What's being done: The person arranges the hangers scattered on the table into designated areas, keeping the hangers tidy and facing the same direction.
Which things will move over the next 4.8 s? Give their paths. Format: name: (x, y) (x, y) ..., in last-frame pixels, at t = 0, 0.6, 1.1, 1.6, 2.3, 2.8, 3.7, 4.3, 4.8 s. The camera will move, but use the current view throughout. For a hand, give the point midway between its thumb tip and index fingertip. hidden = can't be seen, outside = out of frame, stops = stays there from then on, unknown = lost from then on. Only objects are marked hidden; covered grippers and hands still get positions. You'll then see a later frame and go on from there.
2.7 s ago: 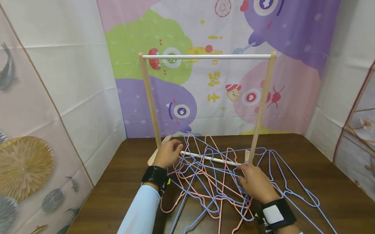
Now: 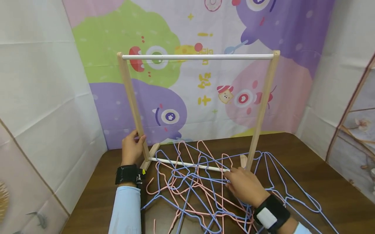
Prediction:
blue wire hanger: (208, 166) (208, 167) (208, 167) (208, 165) (210, 163) (213, 157) (223, 156) (230, 153) (232, 144)
right hand: (222, 178) (223, 181) (222, 183) (222, 181) (224, 169) (225, 164) (223, 163) (224, 166) (227, 164)

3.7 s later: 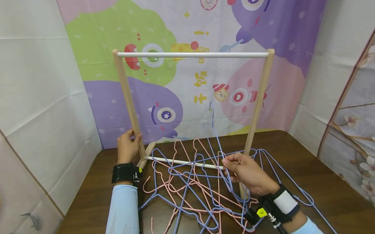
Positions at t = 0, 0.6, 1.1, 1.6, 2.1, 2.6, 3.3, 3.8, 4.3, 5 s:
blue wire hanger: (219, 153) (227, 150) (228, 140) (243, 115) (254, 106) (255, 109) stops
right hand: (220, 160) (221, 163) (224, 160) (237, 136) (248, 122) (248, 126) (247, 143) (256, 170) (266, 181) (265, 183)

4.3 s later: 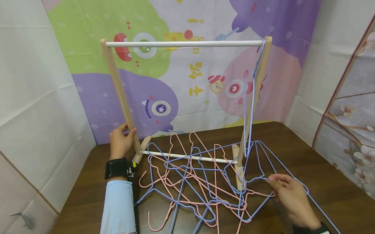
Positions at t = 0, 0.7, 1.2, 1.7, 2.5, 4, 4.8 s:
blue wire hanger: (286, 175) (284, 178) (283, 179) (281, 177) (268, 180) (221, 176) (201, 173)
right hand: (263, 174) (261, 176) (260, 176) (261, 171) (253, 164) (223, 153) (205, 145)

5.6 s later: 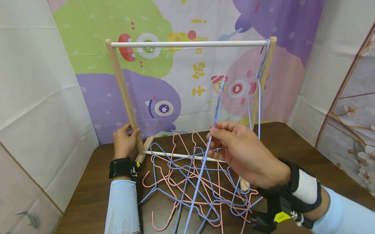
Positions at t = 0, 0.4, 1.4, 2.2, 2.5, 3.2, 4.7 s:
blue wire hanger: (208, 153) (222, 119) (240, 98) (243, 102) (249, 104) (253, 103) (253, 103)
right hand: (206, 129) (220, 97) (241, 74) (249, 82) (250, 87) (253, 114) (264, 182)

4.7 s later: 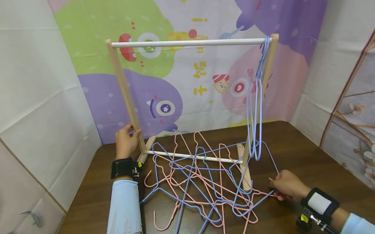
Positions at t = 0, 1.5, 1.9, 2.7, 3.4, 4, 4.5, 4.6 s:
blue wire hanger: (258, 178) (257, 163) (256, 161) (258, 168) (246, 171) (227, 176) (214, 177) (211, 177)
right hand: (267, 182) (266, 154) (259, 151) (255, 153) (241, 157) (221, 163) (208, 165) (204, 165)

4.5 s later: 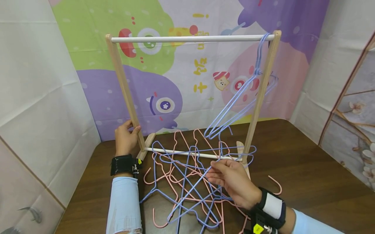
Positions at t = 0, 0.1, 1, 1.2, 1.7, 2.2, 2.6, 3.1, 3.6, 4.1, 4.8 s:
blue wire hanger: (214, 174) (211, 174) (188, 170) (185, 169) (187, 151) (212, 113) (225, 95) (245, 90) (253, 93) (253, 97) (256, 101)
right hand: (208, 162) (204, 162) (186, 156) (185, 151) (189, 130) (212, 94) (223, 80) (240, 74) (249, 78) (246, 83) (252, 86)

